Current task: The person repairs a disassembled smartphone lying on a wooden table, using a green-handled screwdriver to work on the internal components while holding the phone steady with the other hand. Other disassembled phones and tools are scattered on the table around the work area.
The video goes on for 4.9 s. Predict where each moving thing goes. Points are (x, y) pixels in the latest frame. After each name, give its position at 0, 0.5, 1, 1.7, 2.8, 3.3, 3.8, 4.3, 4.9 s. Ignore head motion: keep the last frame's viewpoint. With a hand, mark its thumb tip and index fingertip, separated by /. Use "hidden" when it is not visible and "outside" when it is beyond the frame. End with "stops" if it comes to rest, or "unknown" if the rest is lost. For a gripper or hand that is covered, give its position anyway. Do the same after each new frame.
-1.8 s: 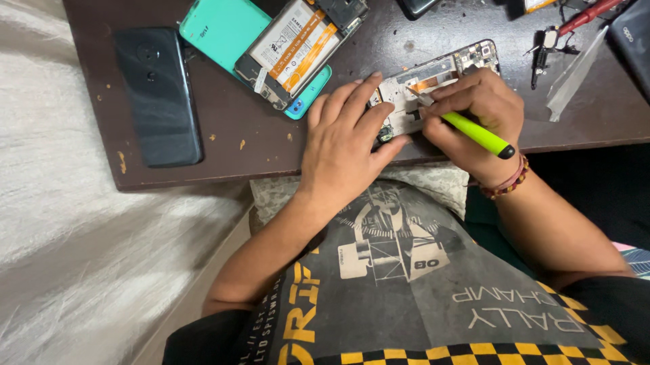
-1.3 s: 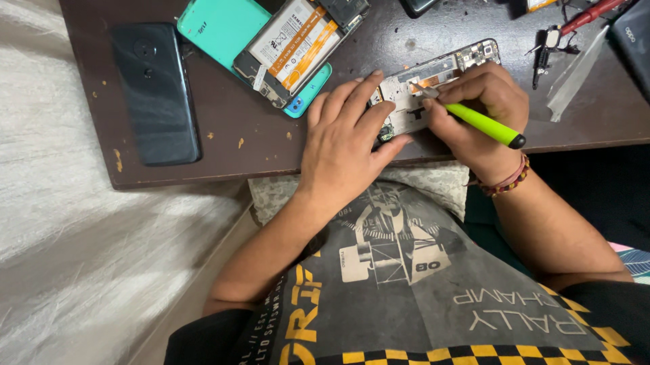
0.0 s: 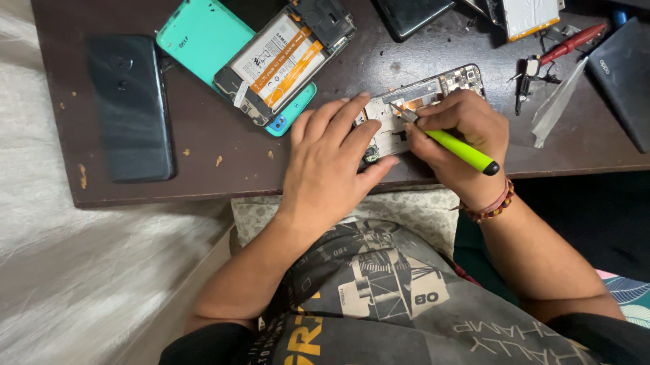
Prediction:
green-handled craft knife tool: (445, 140) (447, 138) (437, 141) (431, 139) (436, 144) (429, 147) (434, 146) stops
right hand: (408, 127)/(431, 125) (407, 127)/(430, 125) (403, 131)/(422, 129) (397, 129)/(417, 127) (402, 134)/(422, 130) (398, 137)/(417, 133) (401, 135)/(421, 131) stops

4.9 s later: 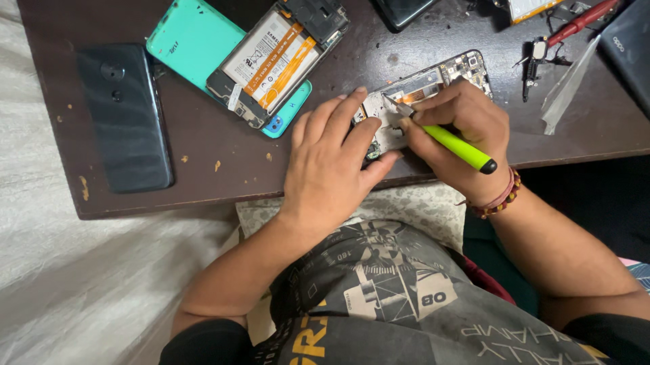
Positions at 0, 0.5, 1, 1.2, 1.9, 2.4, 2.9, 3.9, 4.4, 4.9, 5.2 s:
right hand: (404, 125)/(424, 119) (402, 119)/(427, 118) (403, 124)/(426, 119) (404, 119)/(428, 118) (404, 121)/(425, 117) (404, 116)/(426, 118) (400, 120)/(423, 115) (403, 114)/(425, 113) (405, 114)/(427, 113) (405, 116)/(424, 113) (409, 112)/(429, 114)

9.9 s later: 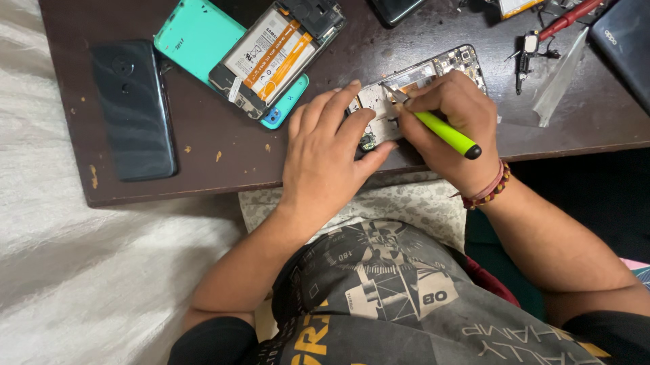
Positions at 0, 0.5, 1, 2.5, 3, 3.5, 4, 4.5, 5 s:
green-handled craft knife tool: (431, 121) (433, 124) (433, 122) (434, 124) (433, 124) (431, 126) (423, 130) (421, 132) (433, 127)

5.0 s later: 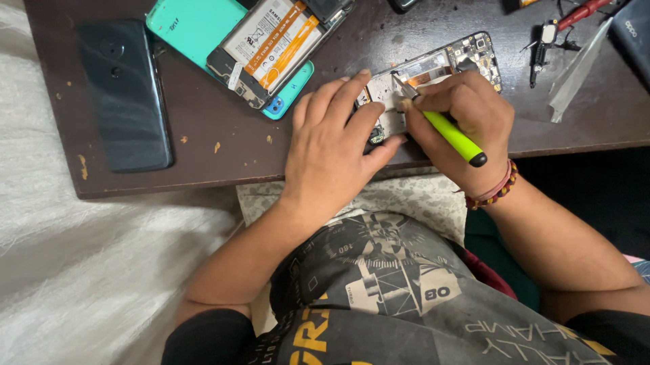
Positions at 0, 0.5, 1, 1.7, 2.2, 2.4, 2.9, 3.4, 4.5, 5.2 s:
green-handled craft knife tool: (438, 119) (437, 117) (436, 120) (458, 122) (448, 142) (449, 140) (456, 135) (456, 127) (454, 119) (457, 121)
left hand: (395, 144)/(379, 108) (396, 143)/(378, 107) (398, 143)/(380, 106) (396, 144)/(379, 104) (374, 129)/(381, 108) (368, 128)/(380, 108) (372, 124)/(370, 112) (358, 116)/(361, 97) (397, 145)/(373, 82) (402, 147)/(377, 86)
right hand: (408, 104)/(433, 108) (410, 103)/(431, 107) (410, 107)/(429, 109) (419, 103)/(446, 105) (405, 138)/(428, 128) (406, 136)/(429, 128) (417, 125)/(438, 123) (420, 119)/(438, 115) (421, 104)/(445, 104) (420, 109)/(444, 108)

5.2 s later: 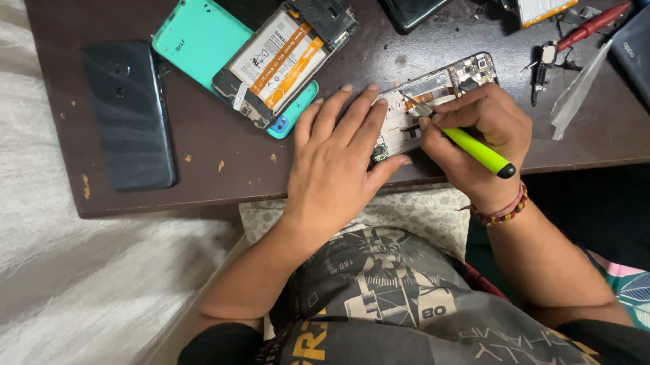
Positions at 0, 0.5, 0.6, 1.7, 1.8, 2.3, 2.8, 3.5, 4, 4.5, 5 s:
green-handled craft knife tool: (458, 135) (460, 132) (462, 134) (456, 133) (456, 135) (449, 133) (442, 132) (455, 132) (449, 131) (446, 128) (451, 128)

